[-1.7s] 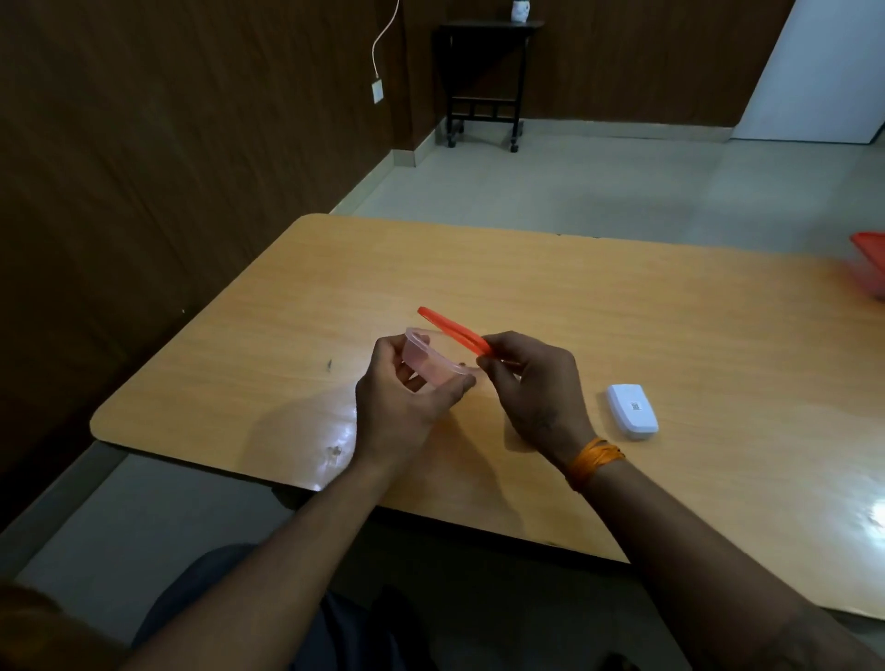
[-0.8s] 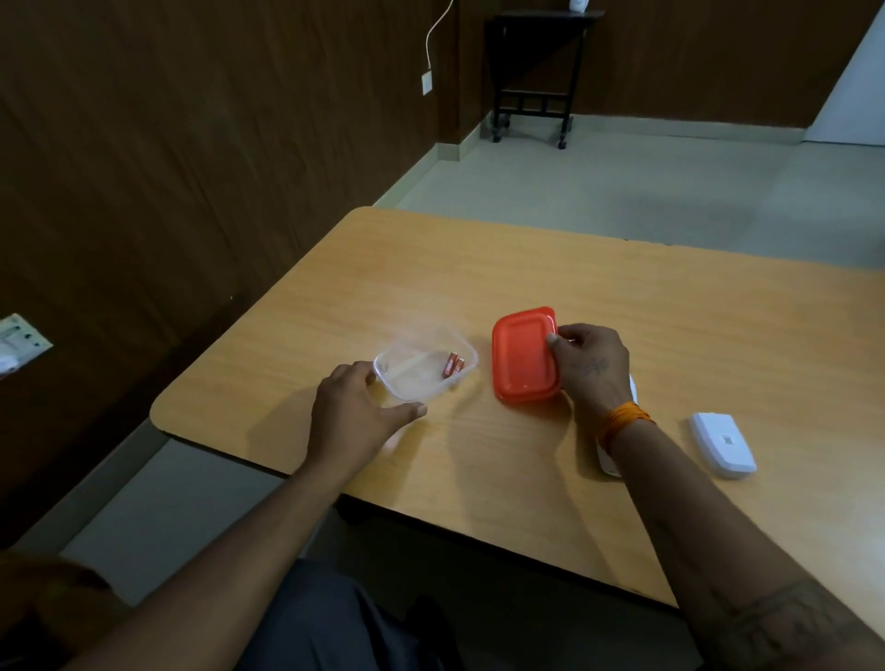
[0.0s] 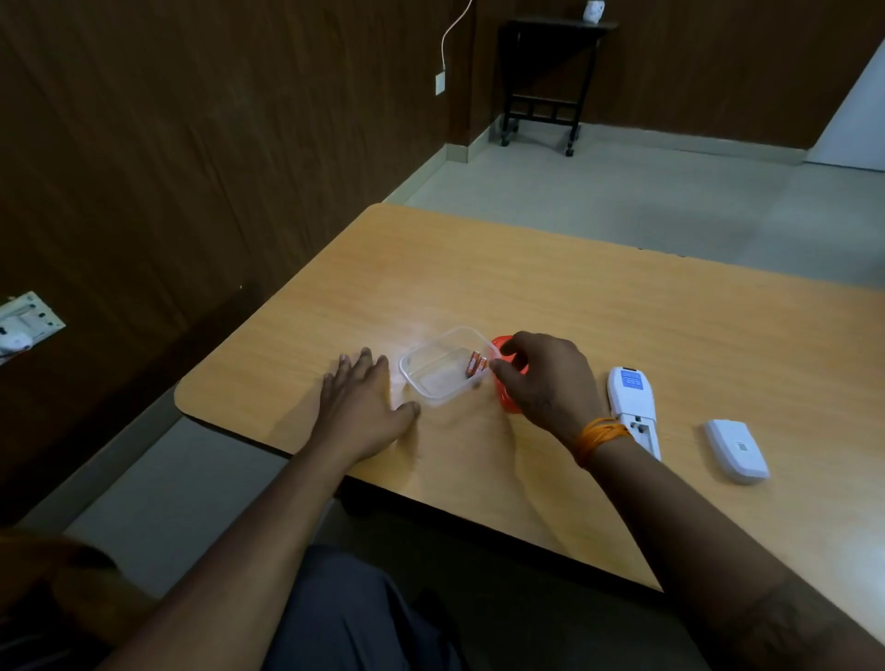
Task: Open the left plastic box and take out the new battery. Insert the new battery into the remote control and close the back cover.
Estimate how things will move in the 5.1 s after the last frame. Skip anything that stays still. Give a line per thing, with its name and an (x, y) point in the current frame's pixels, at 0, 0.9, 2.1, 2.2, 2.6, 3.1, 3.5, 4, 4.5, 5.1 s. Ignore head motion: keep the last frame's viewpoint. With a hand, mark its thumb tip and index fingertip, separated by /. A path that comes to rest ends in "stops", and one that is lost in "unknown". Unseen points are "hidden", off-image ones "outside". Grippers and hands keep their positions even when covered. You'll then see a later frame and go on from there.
small red battery: (472, 364) hidden (666, 432) (655, 431) (650, 435) (648, 437) (646, 438) (644, 439) (646, 444) hidden
left hand: (414, 399)/(381, 351) (427, 404)/(393, 352) (649, 481)/(615, 417) (651, 479)/(613, 418) (649, 474)/(613, 421) (657, 471)/(619, 401) (653, 472)/(620, 403) (659, 471)/(618, 408) (592, 508)/(576, 430) (452, 478)/(430, 402)
right hand: (496, 356)/(505, 345) (448, 355)/(463, 356) (671, 424)/(677, 412) (661, 424)/(664, 415) (654, 439)/(658, 434) (651, 437)/(649, 438) (649, 441)/(654, 449) (650, 443)/(648, 443) (657, 419)/(653, 432) (478, 362)/(482, 346)

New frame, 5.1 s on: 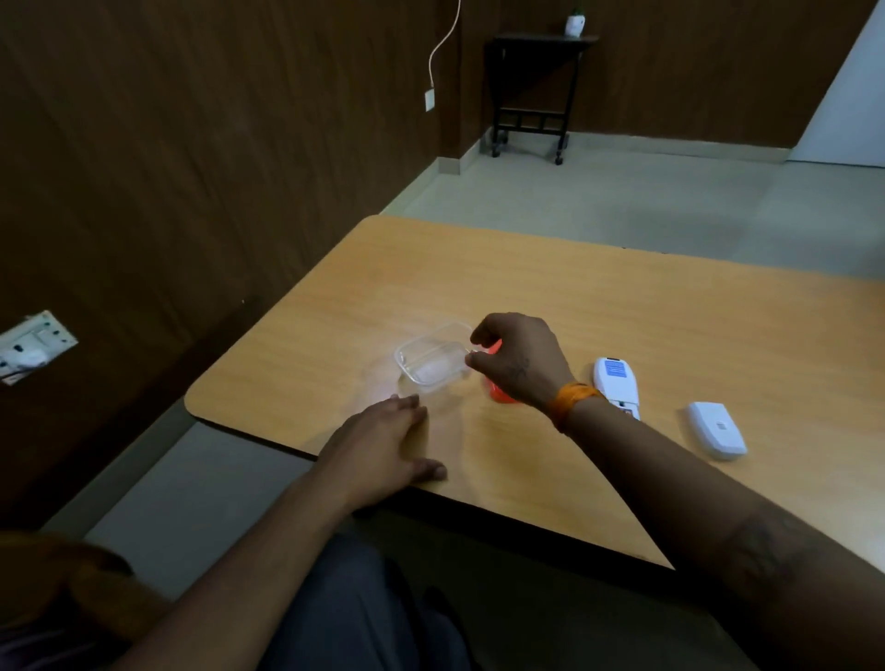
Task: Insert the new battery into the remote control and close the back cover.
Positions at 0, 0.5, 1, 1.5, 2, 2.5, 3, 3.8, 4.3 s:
white remote control: (618, 389) (618, 389) (618, 389) (618, 389) (620, 404) (620, 400) (624, 405) stops
white battery cover: (716, 430) (716, 430) (716, 430) (716, 430) (716, 430) (716, 430) (716, 430) (708, 423) (703, 419)
small red battery: hidden hidden (457, 344) (644, 405) (626, 417) stops
left hand: (449, 464)/(426, 395) (441, 453)/(412, 395) (443, 454)/(421, 404) (569, 496)/(548, 429) (632, 450)/(603, 409) (624, 444)/(604, 405) (626, 445)/(597, 419) (584, 402)/(571, 367) (660, 475)/(615, 392)
right hand: (469, 355)/(474, 341) (463, 344)/(458, 342) (455, 341)/(451, 327) (651, 404)/(653, 391) (629, 407)/(632, 403) (621, 411)/(619, 410) (640, 410)/(637, 401) (668, 401)/(672, 387) (710, 432)/(725, 416)

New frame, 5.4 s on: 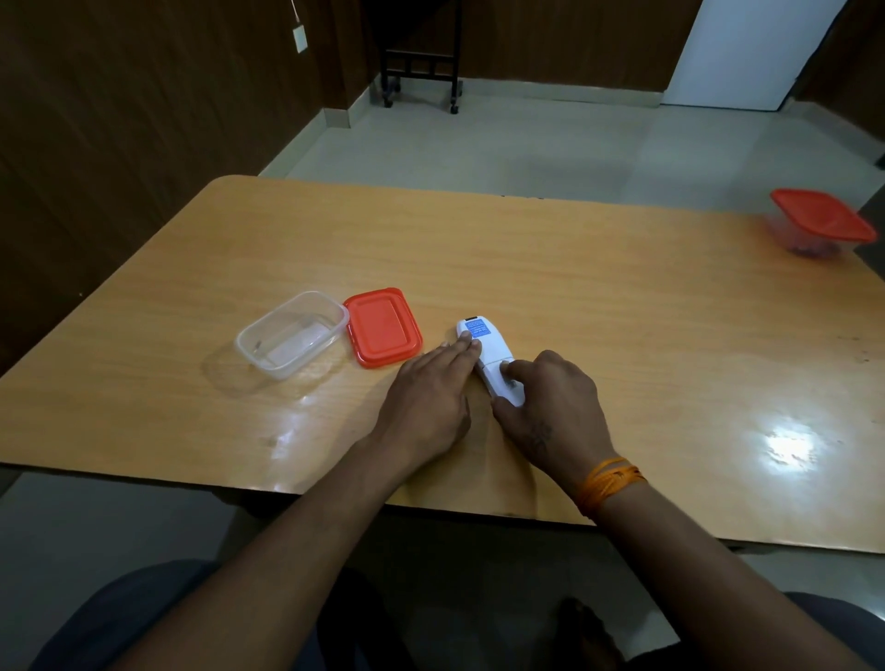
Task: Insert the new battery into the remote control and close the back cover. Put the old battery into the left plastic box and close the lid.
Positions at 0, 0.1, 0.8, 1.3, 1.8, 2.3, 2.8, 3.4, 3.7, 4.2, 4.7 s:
clear plastic box: (292, 335) (292, 335) (292, 335) (292, 335) (292, 335) (292, 335) (292, 335) (292, 335) (292, 335) (296, 365) (315, 357)
red plastic lid: (383, 327) (383, 327) (383, 327) (383, 327) (383, 327) (383, 327) (394, 315) (303, 302) (285, 310) (290, 329) (303, 302)
white remote control: (494, 360) (494, 360) (516, 341) (532, 346) (528, 347) (533, 353) stops
white battery cover: (507, 383) (508, 383) (536, 348) hidden hidden hidden hidden hidden hidden hidden hidden
left hand: (459, 391)/(474, 336) (458, 393)/(474, 340) (478, 393)/(471, 330) (485, 394)/(480, 354) (478, 389)/(463, 342) (404, 367)/(378, 336) (395, 345)/(384, 324) (275, 295)/(272, 290) (260, 290)/(257, 293) (266, 310)/(263, 312) (263, 291)/(268, 304)
right hand: (498, 385)/(508, 374) (497, 386)/(508, 376) (534, 343)/(550, 339) (524, 363)/(561, 356) (512, 361)/(548, 344) (408, 330)/(435, 320) (413, 324)/(428, 313) (361, 304)/(374, 290) (310, 310)/(319, 324) (312, 329)/(325, 347) (321, 269)/(329, 308)

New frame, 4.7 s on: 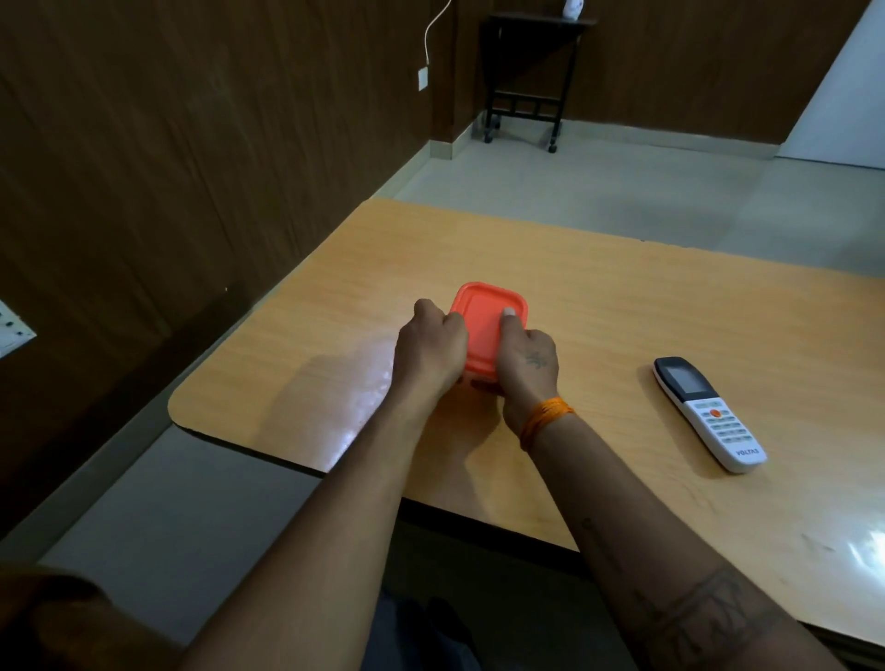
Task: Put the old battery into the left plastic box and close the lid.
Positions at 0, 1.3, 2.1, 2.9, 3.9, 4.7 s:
clear plastic box: (483, 382) (481, 410) (245, 394) stops
red plastic lid: (485, 328) (484, 356) (242, 356) stops
white remote control: (711, 414) (711, 414) (711, 414) (711, 414) (709, 414) (662, 337)
left hand: (450, 312)/(446, 325) (462, 324)/(451, 344) (196, 361)/(203, 347) (193, 334)/(198, 312) (703, 425)/(724, 427) (651, 352)/(658, 337)
right hand: (509, 299)/(495, 335) (524, 299)/(515, 342) (276, 368)/(272, 370) (316, 359)/(314, 372) (761, 413)/(765, 410) (681, 346)/(671, 352)

